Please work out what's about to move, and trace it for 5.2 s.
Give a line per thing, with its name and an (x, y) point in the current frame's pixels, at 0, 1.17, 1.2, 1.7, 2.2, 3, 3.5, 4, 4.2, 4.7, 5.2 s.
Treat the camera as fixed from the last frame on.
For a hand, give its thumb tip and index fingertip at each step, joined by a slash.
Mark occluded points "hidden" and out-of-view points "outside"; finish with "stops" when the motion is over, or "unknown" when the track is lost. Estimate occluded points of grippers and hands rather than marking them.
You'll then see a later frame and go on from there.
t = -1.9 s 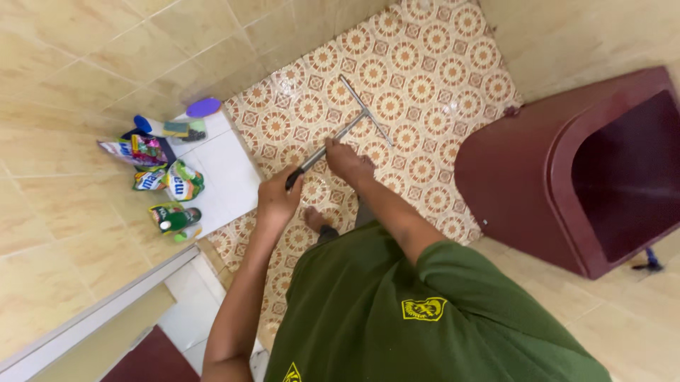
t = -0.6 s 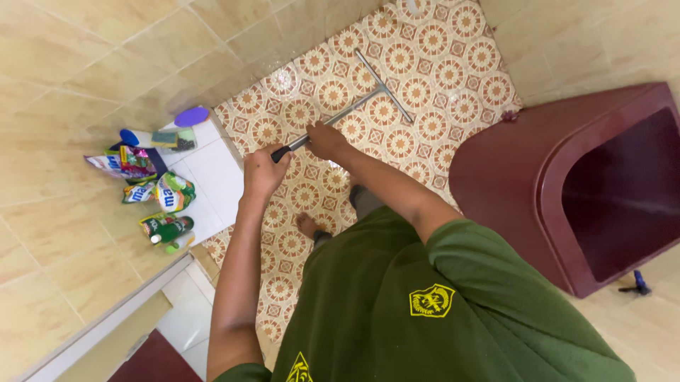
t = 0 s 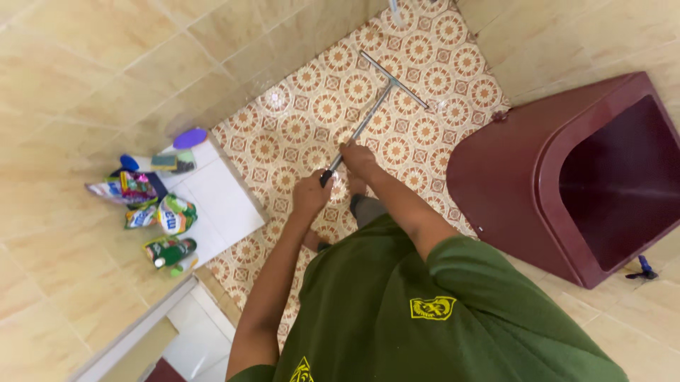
metal floor squeegee with black grip: (368, 118) (325, 177) (325, 176) (351, 155) (375, 135) (297, 230) (238, 283) (215, 294) (215, 293) (231, 255) (273, 182)
left hand: (333, 178)/(326, 171) (286, 232)/(280, 235) (286, 234)/(280, 235) (323, 213)/(318, 211) (351, 188)/(343, 188) (250, 298)/(248, 289) (176, 368)/(176, 351) (170, 377)/(170, 368) (167, 377)/(166, 365) (184, 330)/(182, 317) (225, 242)/(224, 234)
right hand: (346, 157)/(346, 151) (306, 203)/(304, 191) (305, 204)/(304, 192) (335, 182)/(334, 173) (361, 164)/(356, 152) (286, 246)/(281, 232) (227, 293)/(228, 282) (218, 309)/(215, 296) (215, 306)/(210, 292) (232, 274)/(228, 262) (265, 206)/(263, 196)

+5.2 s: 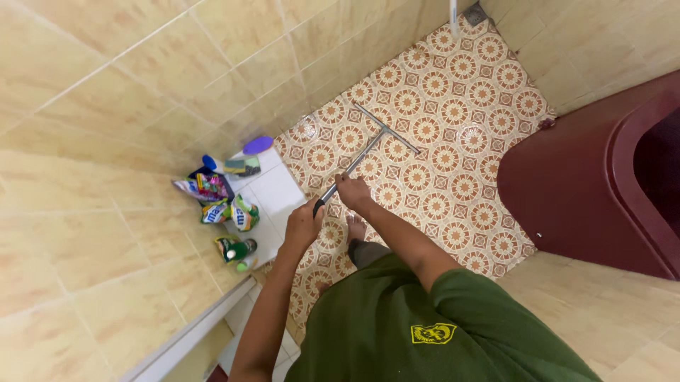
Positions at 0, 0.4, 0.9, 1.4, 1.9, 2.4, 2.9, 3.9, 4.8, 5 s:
metal floor squeegee with black grip: (359, 159) (384, 124) (384, 130) (367, 208) (383, 242) (436, 202) (485, 152) (463, 228) (505, 200) (527, 180)
left hand: (324, 206)/(320, 201) (351, 169)/(348, 172) (352, 174)/(347, 176) (331, 254)/(326, 249) (359, 298)/(352, 294) (411, 261)/(402, 256) (468, 206)/(458, 200) (447, 280)/(438, 277) (508, 260)/(495, 254) (536, 241)/(522, 236)
right hand: (344, 188)/(341, 180) (366, 158)/(363, 150) (365, 164)/(359, 155) (350, 228)/(345, 218) (370, 261)/(363, 249) (412, 231)/(404, 219) (458, 188)/(450, 177) (435, 244)/(430, 233) (478, 220)/(471, 213) (498, 216)/(495, 199)

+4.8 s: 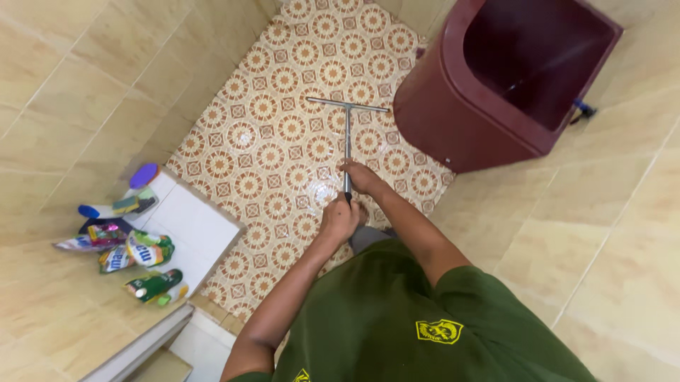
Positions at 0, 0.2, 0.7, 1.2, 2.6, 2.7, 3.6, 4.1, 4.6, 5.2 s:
metal floor squeegee with black grip: (347, 143) (359, 116) (372, 80) (347, 96) (324, 48) (328, 44) (320, 72) (308, 92) (304, 66) outside
left hand: (354, 200)/(346, 199) (370, 172)/(362, 171) (382, 130)/(375, 134) (334, 137)/(331, 142) (311, 98)/(304, 98) (316, 94)/(309, 94) (311, 110)/(306, 115) (299, 139)/(293, 143) (295, 113)/(290, 119) (323, 36)/(316, 39)
right hand: (343, 171)/(338, 166) (361, 160)/(350, 145) (372, 126)/(361, 113) (338, 129)/(331, 123) (319, 97)/(315, 94) (320, 90)/(316, 87) (316, 105)/(313, 104) (306, 120)/(300, 118) (303, 97)/(297, 97) (321, 23)/(314, 24)

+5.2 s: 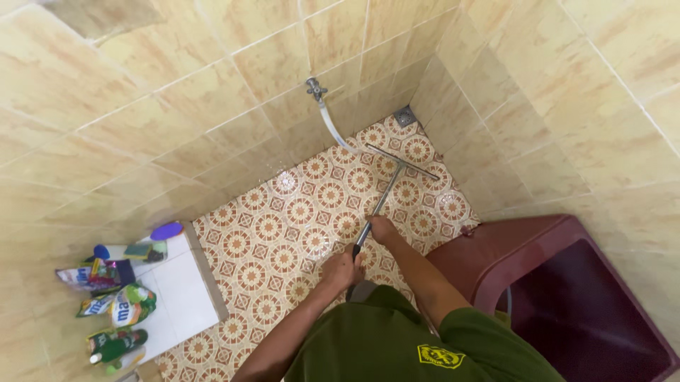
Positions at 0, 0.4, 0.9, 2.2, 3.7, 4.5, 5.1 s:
metal floor squeegee with black grip: (384, 197) (391, 186) (341, 240) (344, 187) (340, 244) (382, 288) (462, 259)
left hand: (359, 257)/(353, 251) (371, 232)/(366, 228) (319, 287)/(315, 278) (301, 224)/(301, 215) (299, 286)/(299, 280) (363, 355)/(364, 347) (453, 321)/(450, 316)
right hand: (369, 223)/(363, 218) (374, 198)/(376, 203) (336, 255)/(329, 244) (331, 207)/(326, 199) (325, 263)/(327, 255) (376, 304)/(372, 298) (441, 271)/(437, 277)

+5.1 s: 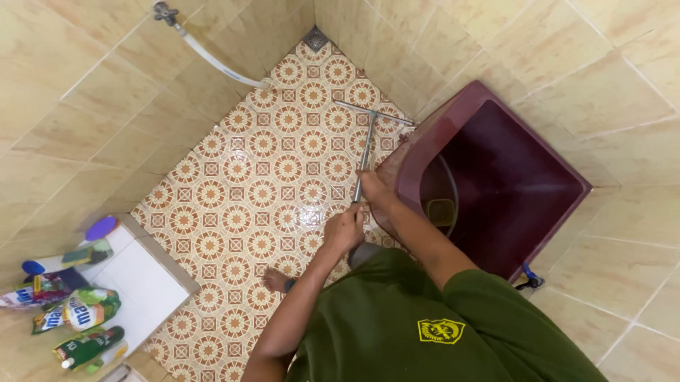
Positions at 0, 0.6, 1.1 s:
metal floor squeegee with black grip: (367, 152) (367, 142) (329, 112)
left hand: (361, 208)/(361, 206) (359, 202)/(359, 195) (325, 170)/(322, 162)
right hand: (357, 173)/(358, 180) (358, 179)/(356, 173) (327, 147)/(324, 144)

